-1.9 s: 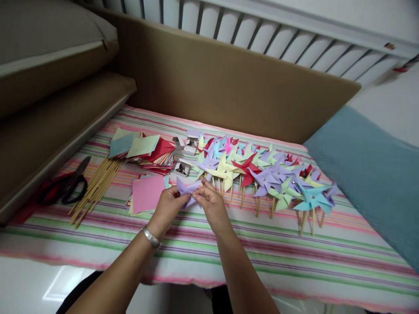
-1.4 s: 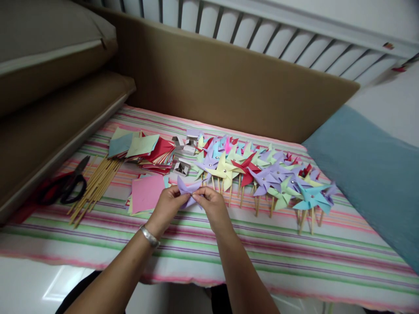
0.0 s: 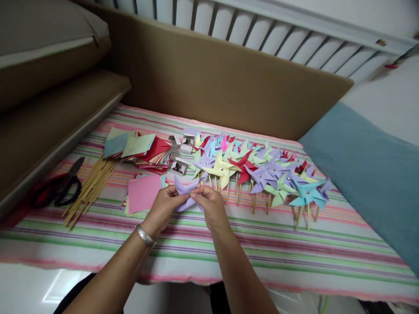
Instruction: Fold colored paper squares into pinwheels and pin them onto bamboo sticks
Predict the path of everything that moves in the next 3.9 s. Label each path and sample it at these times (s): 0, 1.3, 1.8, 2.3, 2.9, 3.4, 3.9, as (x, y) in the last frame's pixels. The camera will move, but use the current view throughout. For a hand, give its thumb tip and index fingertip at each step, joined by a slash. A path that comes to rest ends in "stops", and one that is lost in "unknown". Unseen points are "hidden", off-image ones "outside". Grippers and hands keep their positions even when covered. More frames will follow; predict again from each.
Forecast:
purple paper pinwheel: (187, 193) (143, 179) (77, 160) (23, 161) (166, 196) (196, 198) (198, 198)
bamboo stick: hidden hidden hidden (109, 204) (183, 179) (200, 187) (201, 188)
left hand: (192, 194)/(192, 188) (145, 179)/(148, 171) (77, 159)/(77, 150) (30, 162)/(36, 156) (167, 197)/(168, 197) (196, 195)/(200, 194) (199, 194)/(200, 194)

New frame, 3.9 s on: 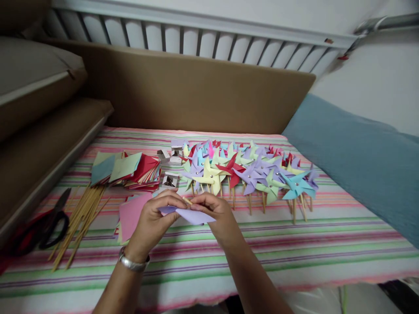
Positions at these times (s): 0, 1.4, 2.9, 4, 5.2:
purple paper pinwheel: (187, 215) (189, 218) (185, 217) (183, 215) (175, 213)
bamboo stick: (190, 202) (215, 190) (186, 205) (183, 206) (177, 204)
left hand: (187, 210)/(188, 210) (187, 214)/(188, 215) (183, 213)/(185, 211) (182, 210)/(182, 210) (175, 209)/(174, 210)
right hand: (190, 205)/(191, 205) (224, 185)/(223, 181) (186, 206)/(186, 208) (186, 208)/(184, 209) (190, 210)/(177, 210)

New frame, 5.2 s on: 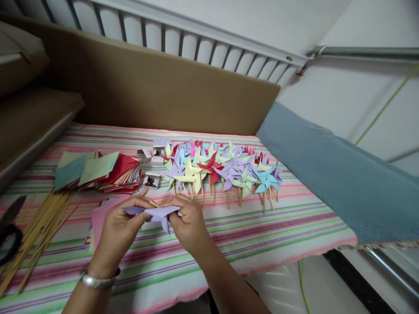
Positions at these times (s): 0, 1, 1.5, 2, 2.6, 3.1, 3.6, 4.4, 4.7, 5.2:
purple paper pinwheel: (154, 214) (161, 201) (163, 210) (167, 211) (163, 208) (150, 211) (165, 223) (167, 216) (171, 222) (170, 217)
bamboo stick: (156, 204) (177, 210) (180, 216) (181, 213) (182, 215) (175, 212) (186, 197) (166, 207) stops
left hand: (155, 209)/(153, 211) (156, 204)/(148, 189) (166, 201)/(161, 192) (166, 216)/(164, 200) (167, 210)/(162, 206) (156, 210)/(155, 209) (165, 225)/(165, 223) (167, 215)/(170, 213) (169, 219)/(174, 218) (167, 216)/(169, 214)
right hand: (169, 209)/(156, 210) (174, 218)/(173, 219) (183, 215)/(185, 216) (184, 214)/(186, 216) (184, 217)/(185, 217) (180, 215)/(181, 214) (175, 209)/(172, 212) (176, 214)/(171, 211) (174, 212)/(170, 211) (176, 212)/(167, 209)

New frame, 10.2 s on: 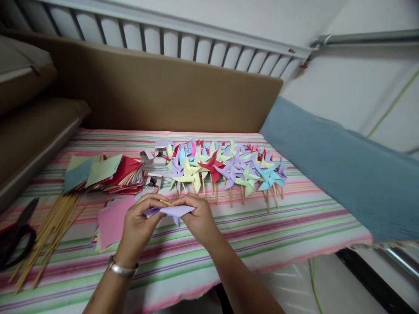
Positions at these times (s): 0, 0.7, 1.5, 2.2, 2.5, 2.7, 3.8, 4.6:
purple paper pinwheel: (170, 212) (168, 212) (161, 208) (210, 174) (209, 177) (208, 181) stops
bamboo stick: (168, 203) (168, 205) (183, 216) (209, 196) (208, 199) stops
pink paper square: (113, 221) (113, 221) (113, 221) (113, 221) (113, 221) (113, 221) (116, 219) (116, 205)
right hand: (178, 209)/(169, 206) (178, 209)/(168, 207) (190, 222)/(189, 221) (210, 202)/(211, 203) (210, 204)/(210, 204) (213, 204)/(213, 205) (149, 230)/(148, 233) (159, 224)/(155, 227)

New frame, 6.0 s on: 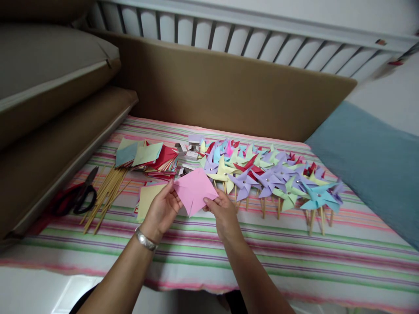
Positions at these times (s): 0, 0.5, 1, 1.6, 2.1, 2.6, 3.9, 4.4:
pink paper square: (195, 190) (191, 194) (185, 192) (187, 187) (184, 192) (190, 195) (195, 201) (197, 201)
left hand: (174, 180)/(180, 182) (191, 192)/(192, 186) (189, 191)/(188, 187) (182, 186)/(188, 186) (185, 193)/(185, 190) (192, 195)/(192, 196) (197, 205)/(197, 201) (200, 203)/(200, 200)
right hand: (204, 197)/(206, 187) (200, 201)/(204, 186) (210, 203)/(207, 185) (203, 203)/(197, 201) (189, 209)/(182, 208) (193, 204)/(193, 205) (201, 202)/(206, 184) (200, 201)/(202, 186)

